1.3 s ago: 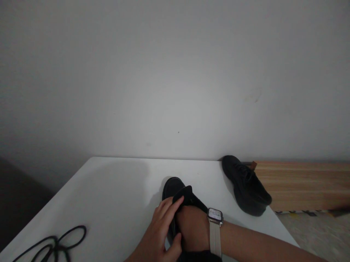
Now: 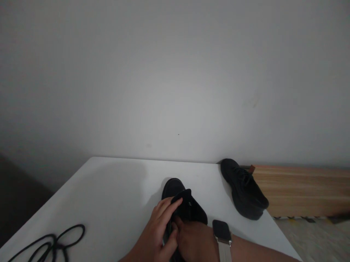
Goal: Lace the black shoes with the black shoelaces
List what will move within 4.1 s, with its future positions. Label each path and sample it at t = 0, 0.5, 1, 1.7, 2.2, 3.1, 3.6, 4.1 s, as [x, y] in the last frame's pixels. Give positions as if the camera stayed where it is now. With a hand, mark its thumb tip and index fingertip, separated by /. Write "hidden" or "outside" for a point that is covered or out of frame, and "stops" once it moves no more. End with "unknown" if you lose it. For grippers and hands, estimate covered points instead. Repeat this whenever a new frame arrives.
black leather shoe: [183, 217] [172, 221] [166, 221] [167, 225] [166, 226] [167, 222] stops
black shoelace: [54, 245] [54, 245] [54, 245] [51, 257] [50, 253] [140, 245] [173, 179] [180, 201]
left hand: [170, 230]/[180, 202] [155, 219]/[167, 207] [117, 239]/[132, 222] outside outside [37, 171]/[38, 168] [46, 160]/[48, 163] [101, 175]/[102, 173]
right hand: [178, 232]/[171, 231] [188, 217]/[179, 203] [187, 223]/[172, 221] [185, 223]/[174, 219] [185, 225]/[174, 218] unknown

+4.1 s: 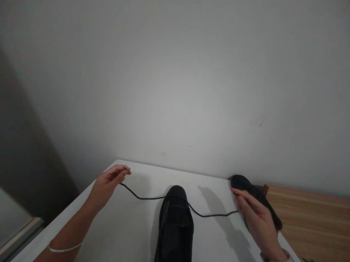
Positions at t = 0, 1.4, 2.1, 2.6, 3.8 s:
black shoelace: [189, 205] [187, 202] [187, 202] [184, 200] [178, 202]
left hand: [129, 171]/[129, 171] [159, 206]/[163, 210] [164, 204]/[168, 207] [170, 204]/[171, 201] [181, 192]/[183, 197]
right hand: [237, 197]/[233, 190] [190, 208]/[189, 213] [190, 208]/[189, 210] [190, 209]/[185, 203] [180, 194]/[180, 192]

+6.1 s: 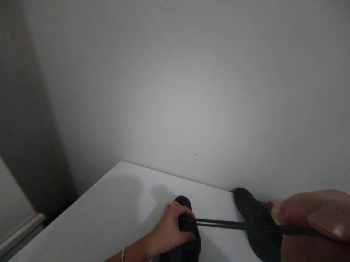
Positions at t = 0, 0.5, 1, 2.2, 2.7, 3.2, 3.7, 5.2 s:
black leather shoe: [185, 237] [184, 238] [184, 240] [184, 240] [184, 240] [184, 240] [184, 240] [185, 222]
black shoelace: hidden hidden [229, 212] [202, 213] [195, 213] [193, 210] stops
left hand: [192, 241]/[194, 219] [192, 228]/[195, 213] [212, 228]/[205, 224] [133, 163]/[132, 170] [157, 189]/[159, 192] [168, 210]/[171, 214] [167, 212]/[171, 217] [176, 218]/[184, 213]

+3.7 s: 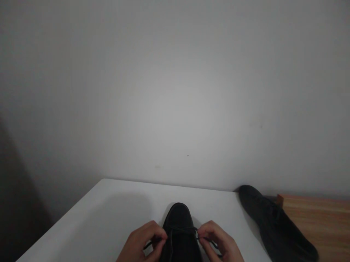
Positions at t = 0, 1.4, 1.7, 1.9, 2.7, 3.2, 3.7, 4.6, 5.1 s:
black leather shoe: [181, 241] [183, 247] [185, 242] [186, 245] outside outside outside outside outside
black shoelace: [192, 230] [190, 233] [189, 228] [190, 227] outside [200, 254] [191, 242] [185, 245] [178, 254]
left hand: [159, 238]/[164, 245] [169, 247]/[180, 237] [168, 251]/[177, 239] [172, 237]/[181, 234] [121, 210]/[125, 217] [159, 233]/[156, 243] [170, 243]/[172, 251] [167, 256]/outside outside

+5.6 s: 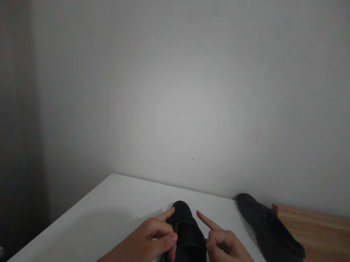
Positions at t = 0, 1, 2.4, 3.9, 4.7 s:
black shoelace: [189, 226] [211, 232] [203, 221] [191, 225] [194, 225]
right hand: [203, 243]/outside [210, 213]/[206, 238] [249, 199]/[242, 191] [204, 227]/[202, 234] [206, 227]/[205, 237]

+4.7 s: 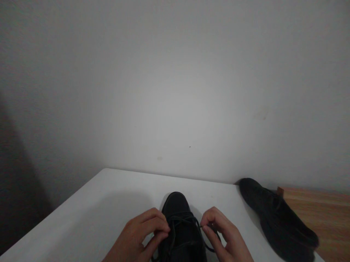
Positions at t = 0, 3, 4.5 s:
black leather shoe: [182, 233] [179, 234] [180, 245]
black shoelace: [190, 222] [178, 226] [184, 240]
left hand: [165, 229]/[170, 237] [140, 226]/[146, 233] [171, 246]/[165, 256]
right hand: [205, 223]/[203, 233] [213, 239]/[195, 235] [203, 200]/[201, 212]

